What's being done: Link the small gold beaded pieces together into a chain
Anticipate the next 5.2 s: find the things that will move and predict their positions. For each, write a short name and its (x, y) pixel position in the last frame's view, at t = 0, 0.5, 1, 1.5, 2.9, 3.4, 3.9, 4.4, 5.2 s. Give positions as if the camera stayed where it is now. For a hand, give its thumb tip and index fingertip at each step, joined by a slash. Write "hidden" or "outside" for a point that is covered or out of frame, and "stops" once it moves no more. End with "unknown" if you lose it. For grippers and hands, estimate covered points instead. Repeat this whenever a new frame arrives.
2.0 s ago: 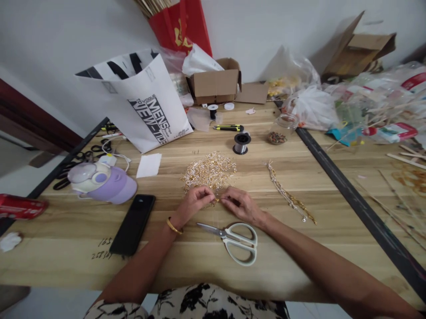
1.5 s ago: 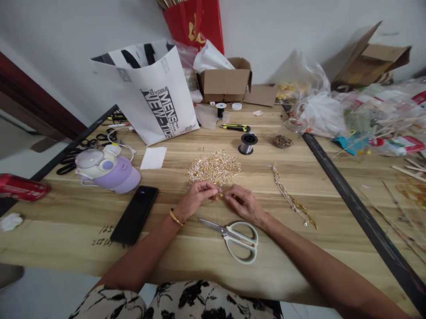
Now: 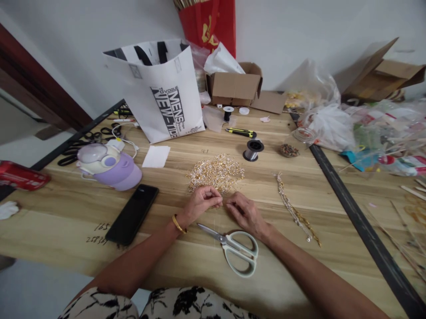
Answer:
left hand: (225, 201)/(220, 200) (225, 207)/(225, 207) (227, 207)/(223, 209) (226, 207)/(223, 208) (225, 204)/(223, 205) (225, 203)/(223, 204) (228, 206)/(224, 206) (226, 203)/(222, 204) (225, 205)/(221, 204)

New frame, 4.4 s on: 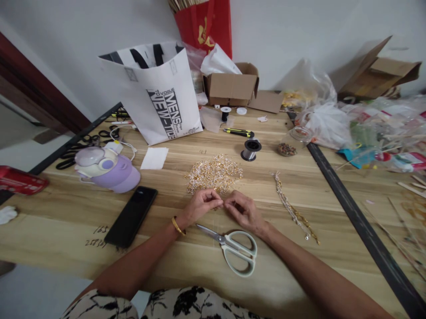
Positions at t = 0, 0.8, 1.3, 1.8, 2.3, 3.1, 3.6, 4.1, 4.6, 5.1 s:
left hand: (225, 203)/(220, 205) (223, 206)/(219, 204) (223, 206)/(221, 205) (222, 204)/(222, 205) (221, 203)/(222, 206) (223, 202)/(226, 206) (223, 201)/(224, 202) (223, 202)/(219, 206) (219, 198)/(212, 208) (224, 201)/(215, 207)

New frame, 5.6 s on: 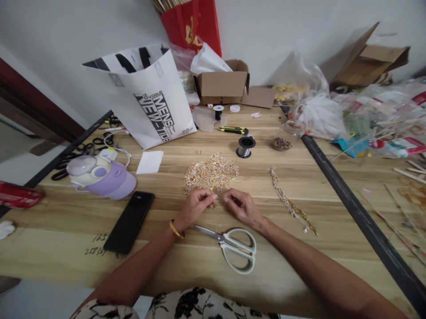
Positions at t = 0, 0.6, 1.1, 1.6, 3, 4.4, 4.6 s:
left hand: (218, 197)/(215, 204) (221, 204)/(219, 206) (220, 202)/(218, 204) (221, 202)/(219, 204) (219, 202)/(220, 206) (223, 210)/(220, 206) (224, 207)/(220, 206)
right hand: (225, 200)/(225, 205) (224, 207)/(216, 198) (221, 206)/(219, 205) (221, 204)/(221, 206) stops

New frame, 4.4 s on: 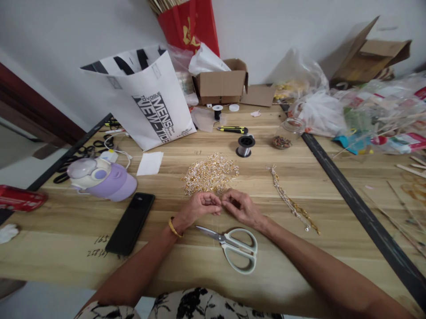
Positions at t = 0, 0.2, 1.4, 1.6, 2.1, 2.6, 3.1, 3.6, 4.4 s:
left hand: (223, 210)/(220, 206) (224, 207)/(220, 207) (219, 197)/(215, 203) (219, 197)/(215, 203) (216, 195)/(213, 201) (213, 198)/(212, 204) (211, 197)/(212, 203) (214, 195)/(212, 201) (215, 192)/(214, 199)

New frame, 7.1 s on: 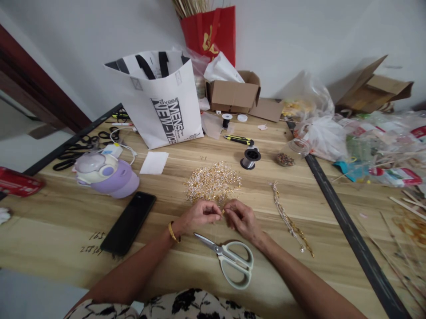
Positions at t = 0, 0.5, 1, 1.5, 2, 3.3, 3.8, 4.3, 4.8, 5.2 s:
left hand: (223, 220)/(221, 218) (224, 217)/(223, 218) (222, 221)/(223, 218) (222, 210)/(217, 220) (221, 208)/(215, 219) (225, 212)/(219, 220) (226, 212)/(220, 222) (224, 217)/(225, 215) (228, 215)/(228, 202) (227, 212)/(224, 211)
right hand: (226, 210)/(225, 213) (227, 211)/(225, 213) (227, 212)/(225, 214) (226, 214)/(225, 216) (225, 215)/(225, 218) (220, 218)/(221, 222) (220, 217)/(222, 222) (225, 213)/(225, 216) (232, 210)/(230, 215) (231, 207)/(230, 211)

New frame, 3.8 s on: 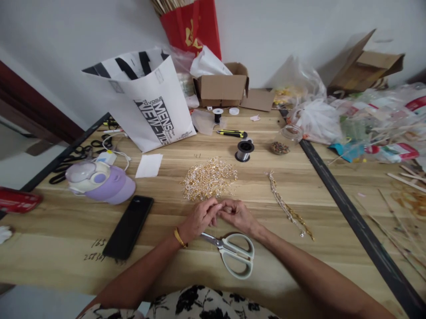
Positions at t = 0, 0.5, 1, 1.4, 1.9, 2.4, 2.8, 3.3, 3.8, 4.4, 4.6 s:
left hand: (222, 206)/(217, 216) (221, 211)/(222, 209) (224, 209)/(224, 197) (223, 206)/(221, 205) (226, 210)/(223, 209) (224, 210)/(221, 210) (225, 211)/(222, 211) (225, 209)/(221, 212) (225, 210)/(222, 211) (223, 212)/(220, 212) (223, 212)/(219, 212)
right hand: (217, 212)/(220, 217) (221, 207)/(222, 210) (226, 203)/(226, 209) (226, 201)/(226, 205) (224, 204)/(224, 207) (227, 202)/(227, 206) stops

